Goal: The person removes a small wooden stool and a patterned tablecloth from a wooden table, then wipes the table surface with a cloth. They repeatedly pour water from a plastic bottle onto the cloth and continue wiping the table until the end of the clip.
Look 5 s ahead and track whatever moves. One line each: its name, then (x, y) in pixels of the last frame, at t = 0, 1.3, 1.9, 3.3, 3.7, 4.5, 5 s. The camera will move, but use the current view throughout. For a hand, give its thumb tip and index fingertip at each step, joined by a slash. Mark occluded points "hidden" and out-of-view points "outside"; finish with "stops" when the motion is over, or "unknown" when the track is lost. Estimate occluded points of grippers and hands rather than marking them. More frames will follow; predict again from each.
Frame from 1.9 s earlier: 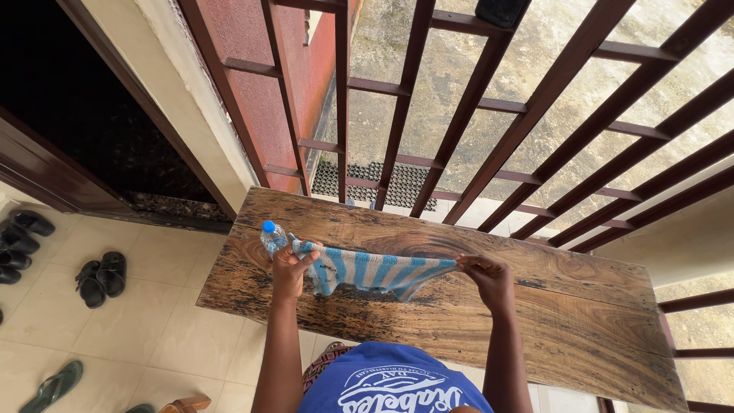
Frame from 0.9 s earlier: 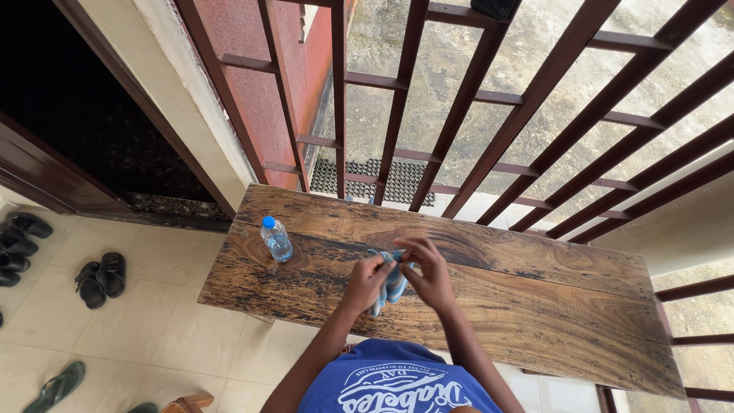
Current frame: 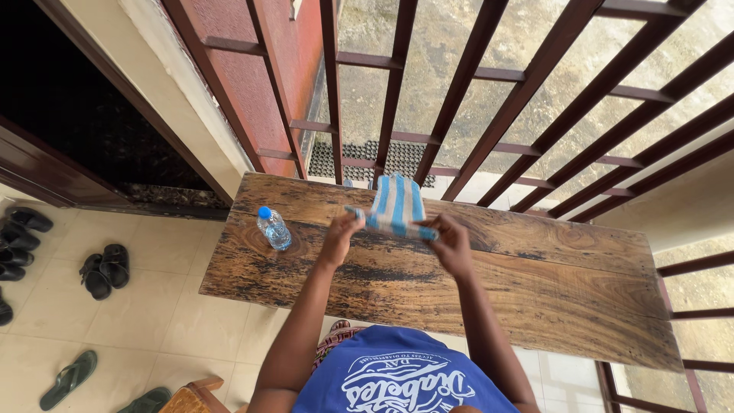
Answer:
blue and white striped cloth: (396, 210) (387, 249) (384, 251) (380, 277) (377, 265) stops
clear plastic water bottle with blue cap: (274, 229) (274, 229) (274, 229) (269, 217) (378, 249) (446, 271) (442, 265)
left hand: (360, 223)/(368, 228) (371, 279)/(358, 259) (368, 278)/(363, 274) (295, 216)/(268, 205) (387, 250)/(376, 232) (370, 271)/(364, 262) (358, 267)/(355, 264)
right hand: (420, 235)/(421, 234) (405, 284)/(413, 268) (396, 291)/(395, 285) (392, 288)/(389, 285) (417, 270)/(398, 278) (466, 266)/(476, 267) (454, 262)/(476, 262)

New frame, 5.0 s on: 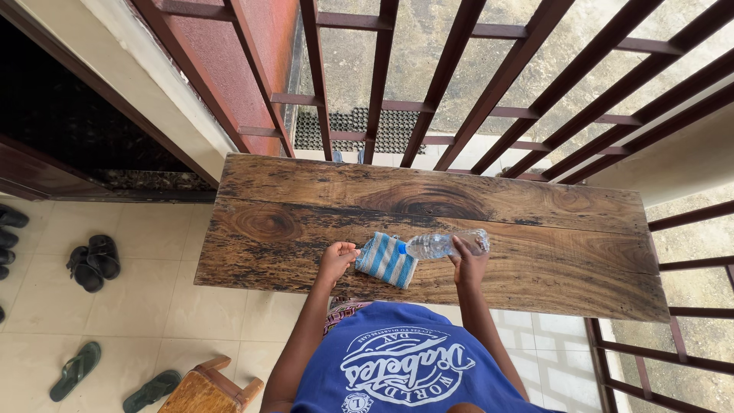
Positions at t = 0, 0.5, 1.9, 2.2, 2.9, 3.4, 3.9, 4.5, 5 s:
blue and white striped cloth: (387, 260) (387, 260) (387, 260) (387, 260) (387, 260) (387, 260) (387, 260) (381, 241) (382, 231)
clear plastic water bottle with blue cap: (445, 245) (434, 248) (431, 229) (415, 236) (424, 235) (418, 248) (368, 234) (316, 221) (318, 212)
left hand: (358, 250)/(354, 247) (355, 251)/(351, 249) (352, 255)/(349, 254) (352, 256)/(350, 255) (351, 256)/(349, 256) (361, 264)/(352, 252) (377, 242)/(362, 224) (333, 227)/(311, 216) (350, 255)/(330, 245)
right hand: (455, 240)/(477, 238) (440, 243)/(455, 231) (428, 232)/(454, 211) (417, 237)/(435, 215) (432, 232)/(447, 217) (437, 242)/(415, 249) (392, 234)/(372, 248) (400, 249)/(404, 256) (399, 247)/(398, 245)

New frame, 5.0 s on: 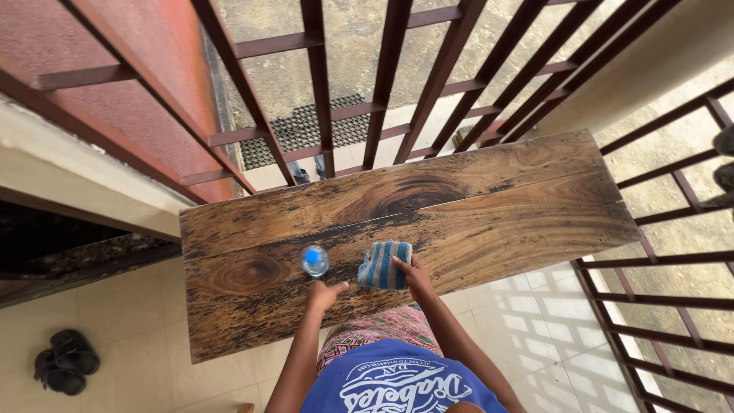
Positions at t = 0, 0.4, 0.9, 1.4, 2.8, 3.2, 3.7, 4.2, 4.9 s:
blue and white striped cloth: (384, 265) (435, 261) (553, 255) (572, 216) (585, 145) (585, 145) (585, 145) (596, 137) (603, 113)
long wooden table: (407, 229) (407, 229) (407, 229) (407, 229) (403, 208) (401, 212) (398, 211) (405, 201) (405, 201)
left hand: (348, 280)/(323, 276) (405, 249)/(395, 246) (501, 238)/(497, 239) (531, 212)/(529, 210) (487, 153)/(467, 135) (486, 153)/(459, 139) (484, 154)/(456, 133) (530, 172)/(509, 156) (536, 166)/(517, 151)
right hand: (394, 257)/(392, 254) (426, 252)/(420, 250) (501, 240)/(491, 244) (537, 221)/(519, 223) (580, 153)/(601, 154) (572, 153)/(592, 154) (569, 147)/(582, 149) (549, 158)/(565, 140) (571, 133)/(582, 124)

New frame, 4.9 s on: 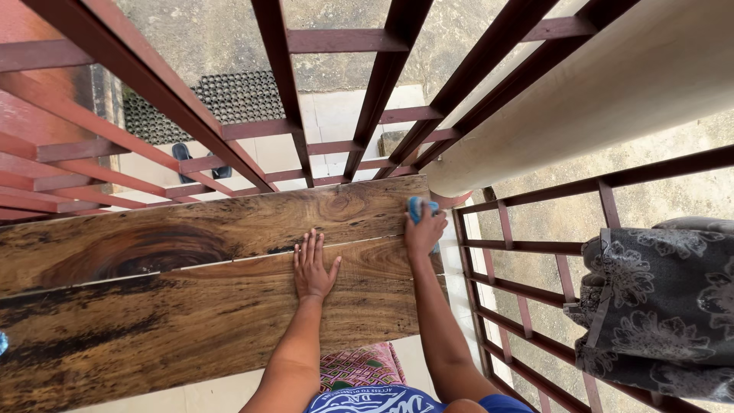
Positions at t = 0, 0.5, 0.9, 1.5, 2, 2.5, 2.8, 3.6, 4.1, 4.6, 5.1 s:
blue and white striped cloth: (421, 212) (420, 199) (408, 212) (405, 186) (430, 171) (425, 168) (377, 208) (399, 212) (376, 215) (393, 177) (399, 190)
right hand: (406, 214)/(425, 203) (406, 209)/(414, 195) (402, 228)/(405, 212) (401, 202)/(401, 189) (423, 186)/(426, 177) (418, 183)/(422, 174) (377, 225)/(375, 210) (401, 231)/(399, 214) (378, 233)/(375, 217) (390, 193)/(389, 181) (399, 204)/(399, 192)

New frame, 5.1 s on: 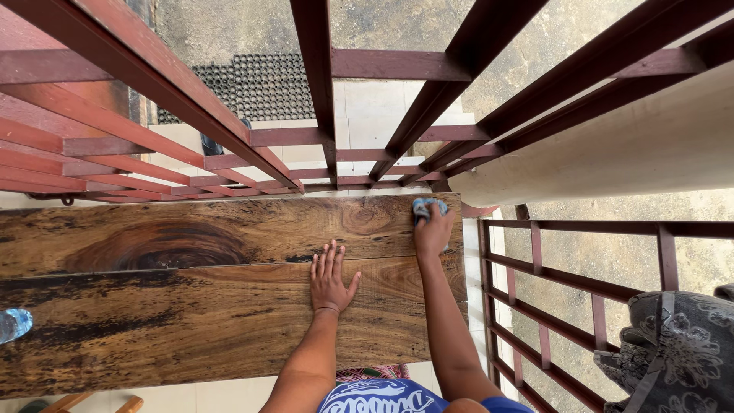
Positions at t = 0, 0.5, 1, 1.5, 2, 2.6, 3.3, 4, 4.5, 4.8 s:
blue and white striped cloth: (429, 210) (390, 250) (385, 244) (433, 207) (463, 204) (470, 213) (398, 289) (358, 309) (254, 309) (152, 317)
left hand: (357, 272)/(342, 245) (359, 274)/(344, 247) (361, 272)/(345, 246) (361, 273)/(345, 246) (361, 272)/(345, 246) (360, 273)/(344, 246) (361, 276)/(343, 250) (299, 318)/(293, 310) (225, 308)/(243, 305) (116, 305)/(154, 303)
right hand: (425, 220)/(427, 208) (392, 263)/(390, 246) (386, 257)/(386, 242) (412, 208)/(425, 195) (456, 211)/(462, 205) (460, 219)/(470, 209) (395, 280)/(402, 268) (364, 291)/(341, 285) (242, 304)/(241, 296) (132, 317)/(137, 296)

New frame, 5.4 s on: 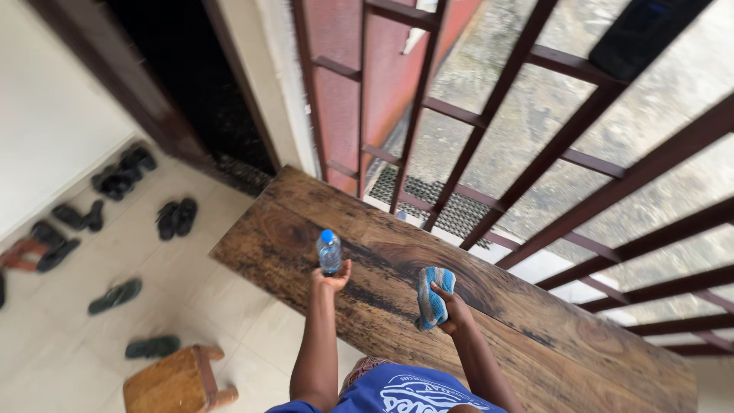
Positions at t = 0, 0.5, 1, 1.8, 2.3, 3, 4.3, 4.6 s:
blue and white striped cloth: (434, 297) (473, 320) (550, 364) (591, 374) (591, 371) (571, 362) (568, 359) (578, 364)
clear plastic water bottle with blue cap: (330, 254) (373, 268) (501, 307) (600, 301) (643, 310) (596, 296) (522, 295) (498, 300)
left hand: (317, 260)/(339, 253) (361, 250)/(374, 253) (500, 291)/(499, 295) (603, 302)/(578, 276) (643, 318)/(630, 297) (602, 304)/(584, 282) (515, 272)/(522, 280) (482, 281)/(501, 286)
right hand: (434, 284)/(426, 284) (487, 312)/(465, 303) (563, 357)/(539, 347) (624, 355)/(586, 341) (630, 349)/(596, 333) (603, 341)/(570, 330) (599, 339)/(558, 331) (609, 349)/(571, 338)

